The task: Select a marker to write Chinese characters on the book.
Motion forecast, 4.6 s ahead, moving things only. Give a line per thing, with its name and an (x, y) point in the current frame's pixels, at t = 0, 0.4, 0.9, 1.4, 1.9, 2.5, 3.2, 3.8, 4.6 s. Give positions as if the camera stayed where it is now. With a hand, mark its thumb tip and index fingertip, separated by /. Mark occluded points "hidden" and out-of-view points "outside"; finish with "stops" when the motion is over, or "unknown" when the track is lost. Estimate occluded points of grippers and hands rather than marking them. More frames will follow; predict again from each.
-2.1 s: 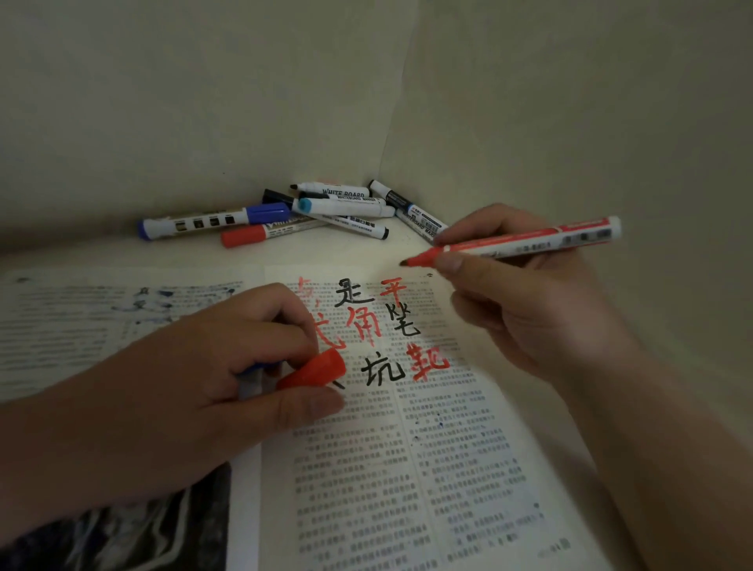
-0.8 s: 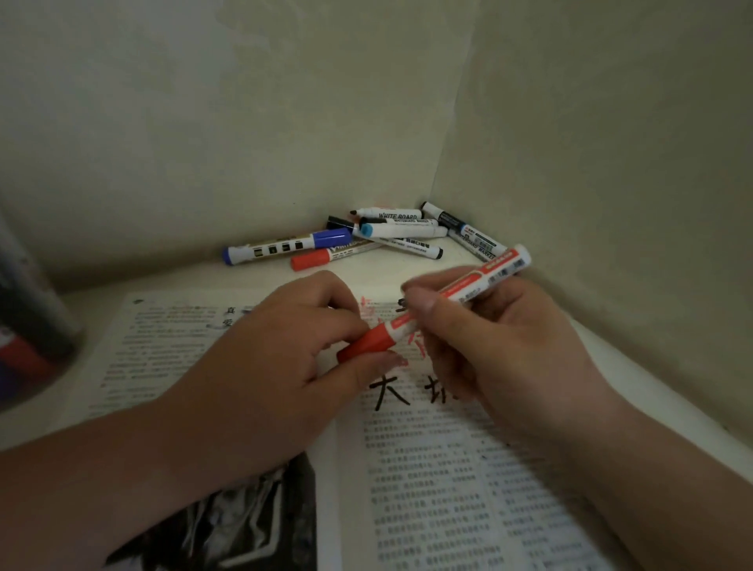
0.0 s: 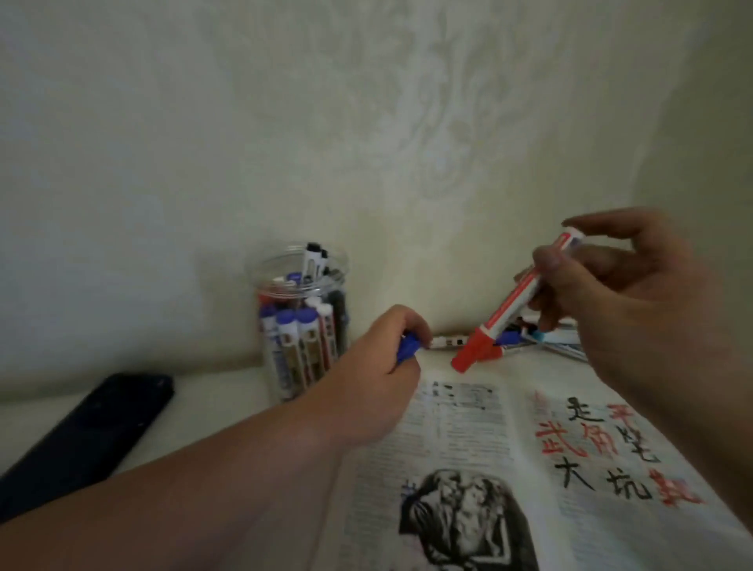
red and white marker: (518, 299) (301, 207) (282, 278) (286, 267) (286, 267) hidden hidden hidden hidden
blue marker cap: (407, 346) (402, 366) (419, 383) (421, 365) (498, 344) (507, 371) (516, 376) (533, 413) (536, 415)
black-tipped white marker with red label: (544, 320) (544, 320) (544, 320) (544, 320) (537, 321) (652, 280) (640, 371) (661, 429) (657, 451)
white marker with light blue end: (558, 337) (558, 337) (558, 337) (558, 337) (571, 344) (562, 358) stops
left hand: (410, 356)/(433, 347) (416, 362)/(420, 343) (428, 383)/(448, 363) (445, 366)/(445, 356) (502, 352)/(517, 339) (514, 380)/(526, 359) (532, 388)/(534, 363) (570, 475)/(563, 418) (596, 497)/(579, 410)
right hand: (540, 245)/(569, 221) (298, 159)/(317, 144) (298, 218)/(279, 231) (564, 323)/(545, 322) (542, 316)/(561, 321) (642, 283)/(646, 229) (608, 362)/(595, 348) (618, 471)/(610, 451) (587, 472)/(601, 473)

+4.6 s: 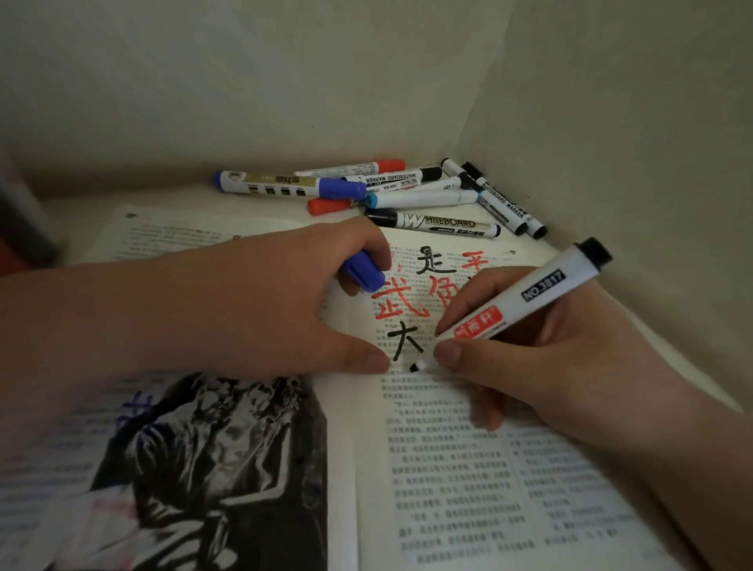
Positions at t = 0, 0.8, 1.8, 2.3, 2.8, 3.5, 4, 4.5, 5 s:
blue marker cap: (364, 272) (362, 271) (363, 272) (361, 255) (387, 269) (368, 287) (353, 285) (343, 193) (362, 184)
black-tipped white marker with red label: (513, 305) (505, 320) (508, 334) (525, 306) (546, 272) (466, 320) (419, 311) (431, 260) (421, 263)
left hand: (429, 381)/(427, 260) (418, 376)/(419, 260) (422, 381)/(422, 261) (385, 257)/(390, 237) (434, 301)/(447, 244) (394, 188)/(395, 279) (385, 180)/(371, 275) (423, 212)/(382, 214) (404, 210)/(416, 170)
right hand: (424, 346)/(442, 345) (422, 366)/(444, 371) (431, 401)/(450, 392) unknown

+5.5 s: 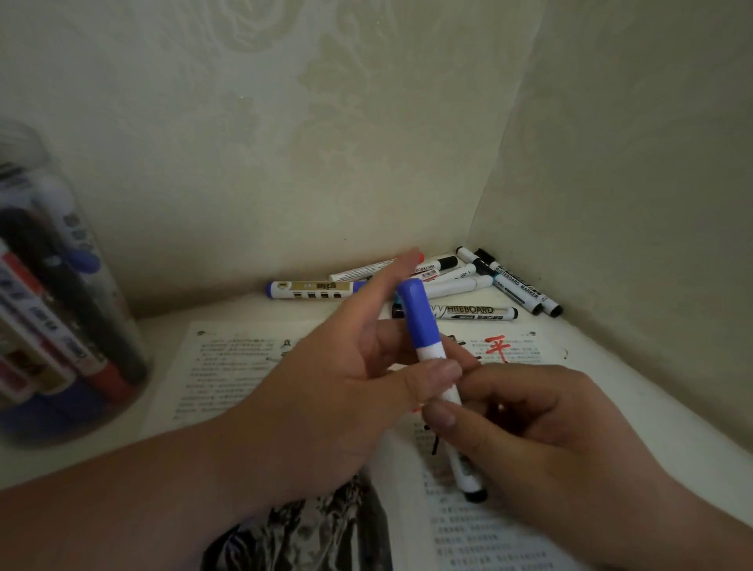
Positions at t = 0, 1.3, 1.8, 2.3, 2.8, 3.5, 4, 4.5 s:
blue marker cap: (418, 312) (493, 416) hidden hidden hidden hidden hidden hidden
black-tipped white marker with red label: (451, 412) (422, 419) hidden hidden hidden hidden hidden hidden
left hand: (457, 366)/(427, 247) (459, 416)/(436, 423) unknown
right hand: (442, 422)/(449, 438) (455, 422)/(469, 437) unknown

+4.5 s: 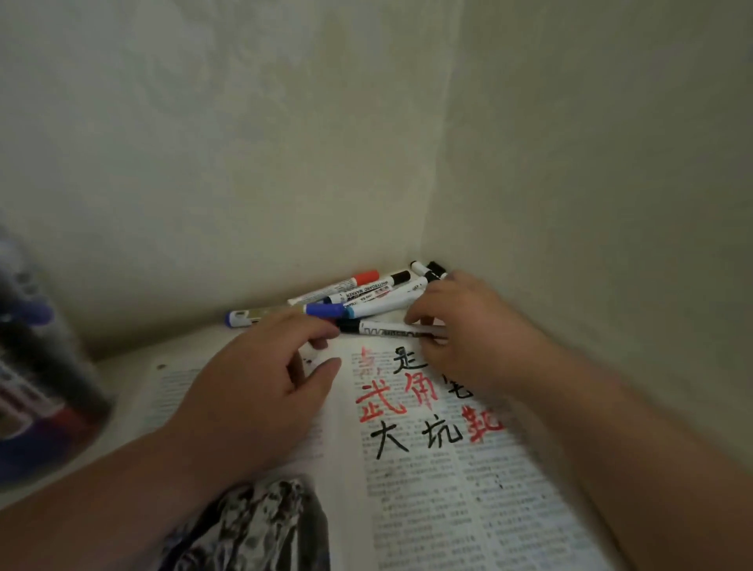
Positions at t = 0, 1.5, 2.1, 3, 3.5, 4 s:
black whiteboard marker with gold lettering: (398, 330) (404, 376) (424, 425) (424, 428) (430, 414) (440, 409)
left hand: (336, 362)/(343, 336) (310, 351)/(340, 313) (365, 398)/(383, 353) (376, 429)/(388, 379) (375, 431)/(390, 376) (376, 431)/(387, 367)
right hand: (424, 335)/(404, 321) (383, 354)/(396, 374) (385, 454)/(393, 454) (388, 468)/(400, 469) (381, 446)/(401, 450) (397, 446)/(416, 448)

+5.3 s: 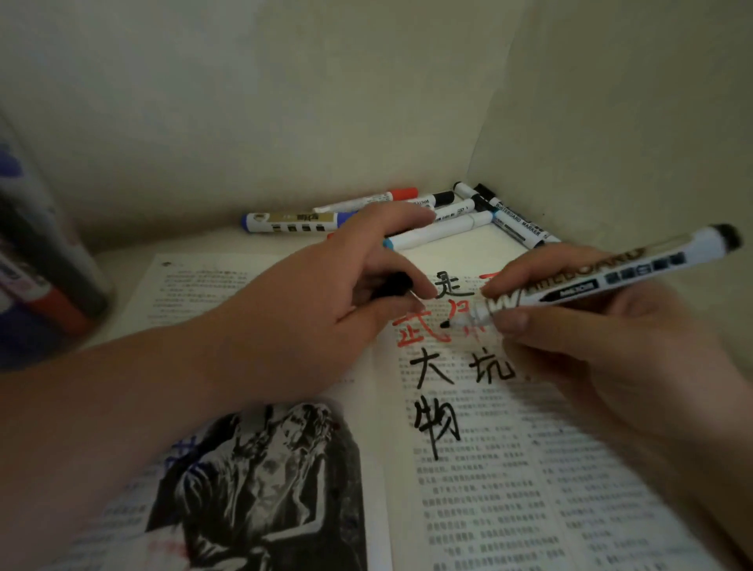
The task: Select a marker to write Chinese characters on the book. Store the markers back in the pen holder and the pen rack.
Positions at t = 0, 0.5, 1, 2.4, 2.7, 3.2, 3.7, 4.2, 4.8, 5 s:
black whiteboard marker with gold lettering: (592, 277) (582, 267) (481, 270) hidden hidden hidden outside outside outside outside
round clear jar of markers: (38, 265) (38, 265) (38, 265) outside outside outside outside outside outside outside
left hand: (405, 295)/(440, 222) (480, 389)/(524, 210) (456, 390)/(481, 237) outside outside outside outside outside outside outside
right hand: (502, 342)/(497, 308) (510, 297)/(503, 307) (423, 313)/(420, 318) unknown

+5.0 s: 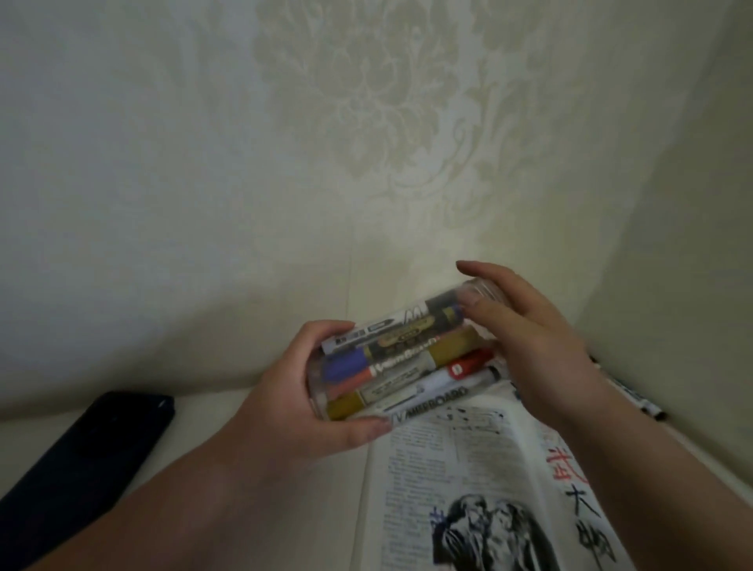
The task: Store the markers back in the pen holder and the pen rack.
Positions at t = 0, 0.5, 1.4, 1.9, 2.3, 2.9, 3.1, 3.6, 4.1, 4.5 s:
round clear jar of markers: (409, 356) (343, 353) (263, 388) (263, 388) (263, 388) (263, 388) (277, 382) (181, 378) (177, 358) (177, 358)
clear rectangular pen box with hinged lid: hidden hidden hidden hidden hidden (464, 165) (439, 313) (296, 357) (400, 381) (525, 412)
left hand: (387, 429)/(363, 334) (353, 444)/(324, 344) unknown
right hand: (464, 290)/(458, 258) (337, 361)/(387, 237) outside unknown

